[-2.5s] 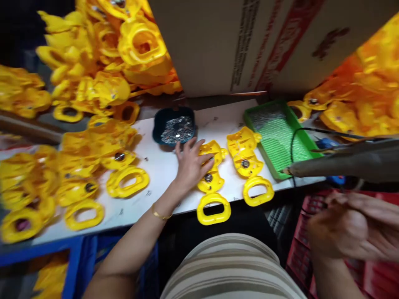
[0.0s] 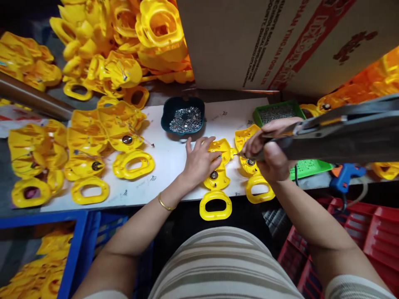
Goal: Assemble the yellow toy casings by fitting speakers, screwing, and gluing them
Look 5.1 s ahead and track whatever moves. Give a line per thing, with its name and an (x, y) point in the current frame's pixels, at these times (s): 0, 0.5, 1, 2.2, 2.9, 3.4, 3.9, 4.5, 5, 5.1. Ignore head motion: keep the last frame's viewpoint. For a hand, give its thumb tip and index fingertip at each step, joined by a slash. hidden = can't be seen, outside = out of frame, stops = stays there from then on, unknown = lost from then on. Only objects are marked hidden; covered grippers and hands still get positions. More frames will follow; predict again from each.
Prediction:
grey electric screwdriver: hidden (287, 127) (269, 126) outside (389, 138) (340, 150) (388, 191) stops
yellow toy casing with loop handle: (252, 164) (252, 164) (252, 164) (256, 163) (257, 164) (257, 167) (260, 167) (264, 169) (260, 173) (259, 173)
left hand: (220, 158)/(221, 156) (221, 159)/(221, 157) (221, 159)/(222, 155) (248, 152)/(244, 144) (252, 147)/(251, 139) (251, 147)/(252, 142) (248, 145)/(252, 138) (261, 151)/(267, 143) (259, 157)/(262, 154) (257, 156)/(258, 153)

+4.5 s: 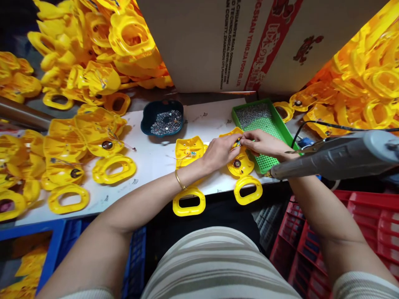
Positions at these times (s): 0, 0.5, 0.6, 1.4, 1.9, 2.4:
grey electric screwdriver: (340, 159) (340, 159) (340, 159) (340, 159) (344, 168) (374, 127)
left hand: (237, 148)/(242, 140) (235, 154)/(239, 151) (234, 153)/(235, 150) stops
right hand: (240, 143)/(243, 147) (241, 146)/(242, 150) (244, 144)/(241, 145) (243, 146)/(241, 148) (350, 176)/(298, 145) (360, 124)/(314, 112)

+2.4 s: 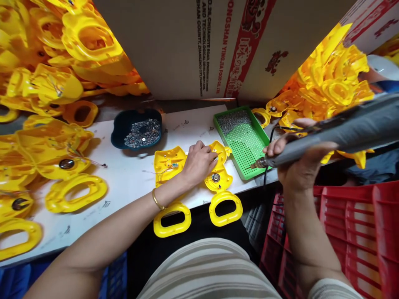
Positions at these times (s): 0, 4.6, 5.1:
grey electric screwdriver: (334, 135) (282, 185) (282, 189)
left hand: (217, 160)/(216, 158) (153, 142)/(154, 135) (152, 136)/(151, 137)
right hand: (322, 137)/(286, 123) (264, 184)/(264, 189) (263, 190)/(263, 183)

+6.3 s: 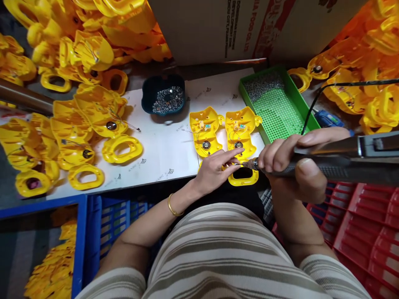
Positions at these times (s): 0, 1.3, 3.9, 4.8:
grey electric screwdriver: (343, 160) (317, 157) (305, 157) (358, 151)
left hand: (239, 166)/(244, 150) (238, 167)/(246, 153) (177, 107)/(180, 99) (208, 129)/(204, 137)
right hand: (299, 162)/(280, 168) (279, 157)/(287, 149) (309, 166)/(305, 148) (306, 161)/(309, 142)

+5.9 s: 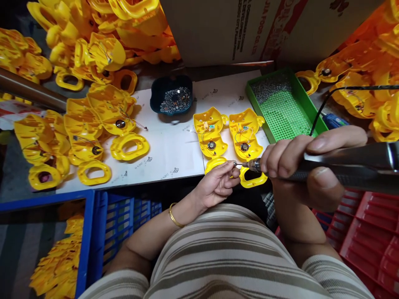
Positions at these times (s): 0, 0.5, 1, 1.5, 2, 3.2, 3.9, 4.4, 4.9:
grey electric screwdriver: (343, 164) (343, 164) (343, 163) (344, 163) (338, 159) (352, 139) (322, 122) (323, 120) (328, 113)
left hand: (233, 164)/(234, 170) (232, 160)/(245, 161) (244, 172)/(246, 171) (245, 176)/(245, 167) (242, 174)/(245, 170) (245, 177)/(245, 167) (248, 193)/(249, 166) (245, 190)/(249, 169) (244, 190)/(248, 169)

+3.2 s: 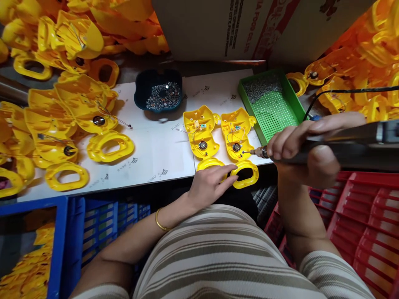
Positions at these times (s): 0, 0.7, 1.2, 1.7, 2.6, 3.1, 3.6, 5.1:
grey electric screwdriver: (346, 145) (315, 125) (315, 123) (321, 116) (306, 175) (296, 178) (286, 179) (274, 117)
left hand: (237, 178)/(237, 168) (239, 194)/(241, 166) (237, 190)/(240, 169) (236, 191)/(239, 170) (230, 180)/(234, 172) (225, 186)/(222, 183) (228, 186)/(223, 182) (213, 161)/(193, 136)
right hand: (316, 148)/(320, 134) (256, 139)/(262, 126) (245, 142)/(251, 134) (251, 143)/(255, 122) (304, 191)/(303, 174) (296, 196)/(296, 177) (272, 195)/(268, 176) (221, 137)/(230, 120)

